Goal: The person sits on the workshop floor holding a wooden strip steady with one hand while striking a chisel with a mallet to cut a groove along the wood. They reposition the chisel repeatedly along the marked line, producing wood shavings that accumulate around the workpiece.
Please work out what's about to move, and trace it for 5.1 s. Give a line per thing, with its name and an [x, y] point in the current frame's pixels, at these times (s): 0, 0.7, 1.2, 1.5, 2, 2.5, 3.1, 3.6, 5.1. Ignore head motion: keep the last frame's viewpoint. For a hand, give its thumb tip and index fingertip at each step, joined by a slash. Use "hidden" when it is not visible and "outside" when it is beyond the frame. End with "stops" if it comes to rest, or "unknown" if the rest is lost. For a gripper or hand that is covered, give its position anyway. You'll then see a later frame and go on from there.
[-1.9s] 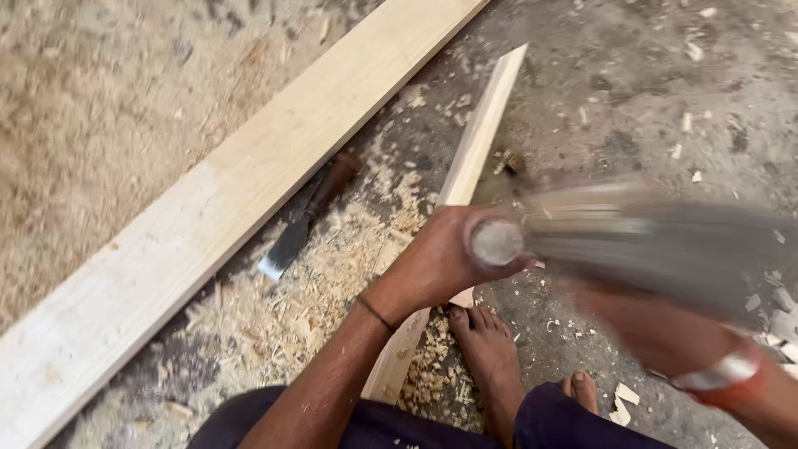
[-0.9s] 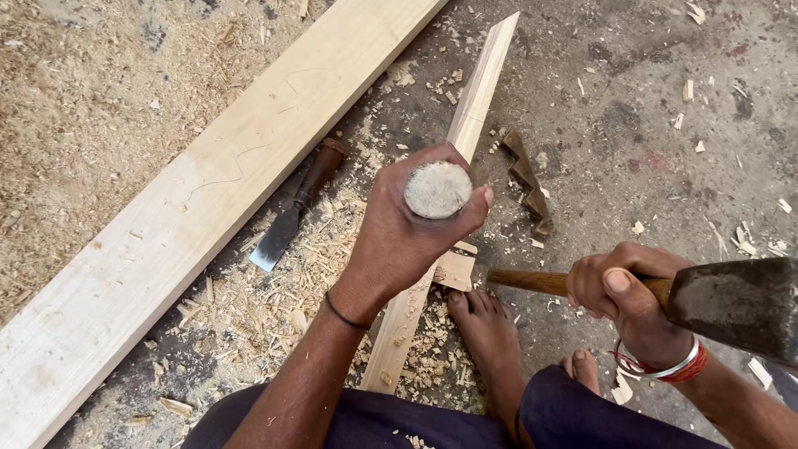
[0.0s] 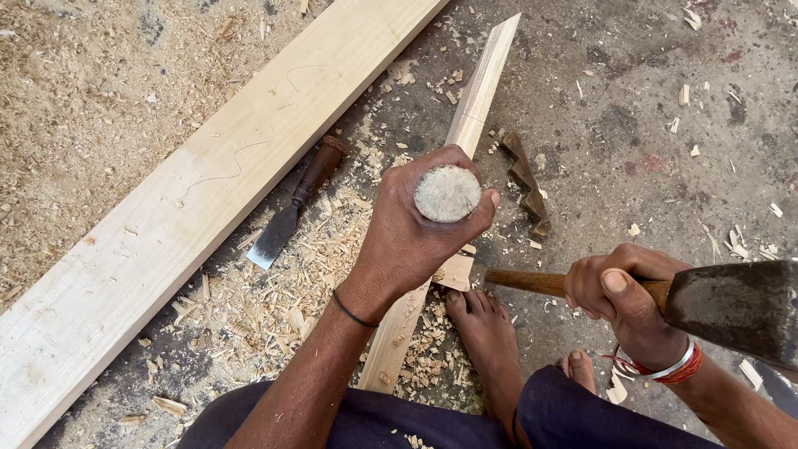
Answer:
chisel with a worn pale round handle end: [446, 195] [477, 225] [471, 215] [505, 214] [542, 203] [540, 204] [507, 210] [520, 212] [462, 220]
metal-headed mallet with a wooden handle: [704, 303] [694, 283] [633, 186] [709, 190] [735, 199] [733, 176] [621, 187] [668, 196] [705, 306]
left hand: [497, 200]/[482, 197] [517, 235]/[510, 210] [513, 233]/[510, 200] [534, 243]/[532, 202] [554, 239]/[562, 180] [556, 238]/[561, 183] [548, 241]/[548, 190] [542, 242]/[542, 199] [514, 223]/[502, 221]
right hand: [612, 271]/[607, 299] [528, 275]/[522, 268] [553, 258]/[546, 237] [479, 302]/[475, 279] [477, 299]/[474, 280] [480, 297]/[482, 285] [556, 251]/[559, 246] [467, 295]/[467, 280] [609, 271]/[604, 296]

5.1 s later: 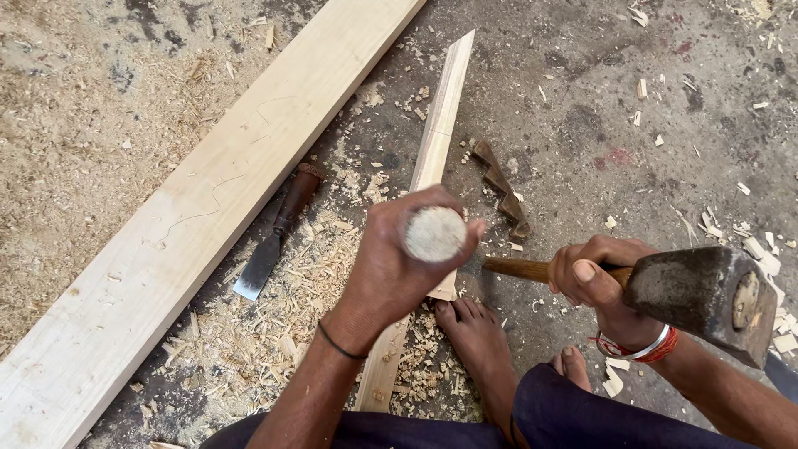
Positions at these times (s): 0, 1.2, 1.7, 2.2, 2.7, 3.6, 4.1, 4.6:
chisel with a worn pale round handle end: [434, 234] [480, 271] [488, 267] [483, 269] [461, 229] [442, 234] [491, 295] hidden
metal-headed mallet with a wooden handle: [673, 293] [676, 298] [679, 282] [662, 304] [662, 261] [675, 273] [644, 354] [552, 269]
left hand: [483, 233]/[472, 232] [514, 284]/[508, 253] [516, 282]/[514, 255] [508, 282]/[503, 257] [495, 221]/[486, 206] [491, 235]/[475, 232] [518, 300]/[510, 276] [494, 277]/[505, 240]
right hand: [581, 269]/[581, 293] [532, 276]/[537, 268] [601, 256]/[576, 263] [574, 282]/[576, 297] [558, 277]/[575, 297] [587, 268]/[593, 293] [554, 304]/[558, 292] [465, 331]/[444, 306]

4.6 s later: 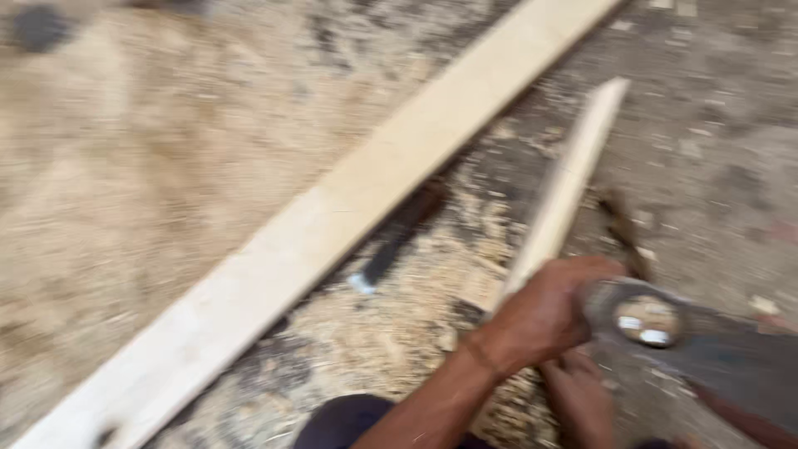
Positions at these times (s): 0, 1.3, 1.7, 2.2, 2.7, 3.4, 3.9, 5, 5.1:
chisel with a worn pale round handle end: hidden [516, 256] [468, 269] [479, 279] [489, 263] [504, 243] [523, 245] [573, 195] [573, 171]
metal-headed mallet with a wooden handle: [680, 339] [747, 301] [696, 260] [681, 276] [648, 257] [662, 256] [776, 363] outside outside
left hand: [613, 329]/[633, 294] [563, 263]/[540, 265] [514, 259]/[496, 260] [529, 266]/[519, 242] [538, 265]/[521, 244] [534, 231]/[515, 221] [569, 252]/[547, 262] [601, 207]/[597, 205] [589, 201]/[584, 200]
right hand: [561, 380]/[541, 348] [646, 268]/[661, 296] [619, 239]/[620, 272] [611, 255]/[619, 274] [584, 246]/[590, 248] [603, 242]/[623, 226] [655, 306]/[651, 332] [686, 296]/[687, 322] [675, 286]/[674, 311]

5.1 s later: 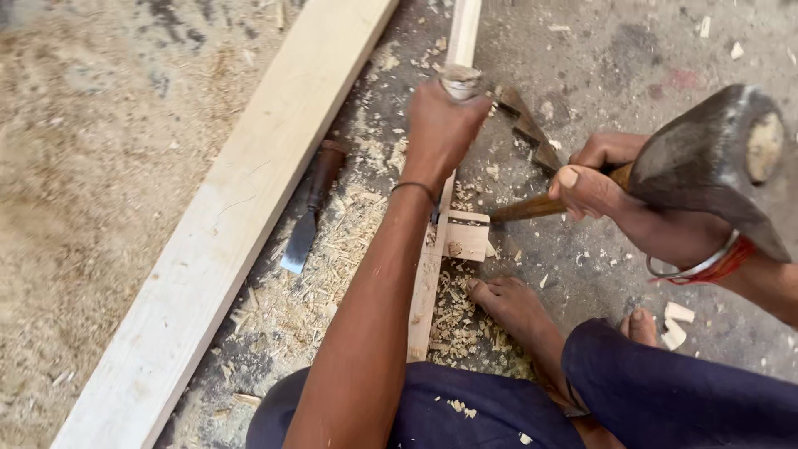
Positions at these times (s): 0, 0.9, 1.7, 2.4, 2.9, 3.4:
chisel with a worn pale round handle end: [459, 85] [401, 136] [439, 100] [433, 113] [423, 115] [419, 139]
metal-headed mallet with a wooden handle: [686, 162] [715, 148] [686, 159] [676, 193] [685, 185] [707, 171]
left hand: [484, 112]/[480, 113] [451, 112]/[449, 144] [481, 108]/[467, 102] [466, 112]/[453, 109] [477, 117]/[468, 131] [468, 126]/[458, 145]
right hand: [567, 179]/[575, 202] [611, 158]/[625, 190] [575, 172]/[587, 198] [562, 185]/[568, 212] [574, 186]/[576, 210] [598, 173]/[609, 207]

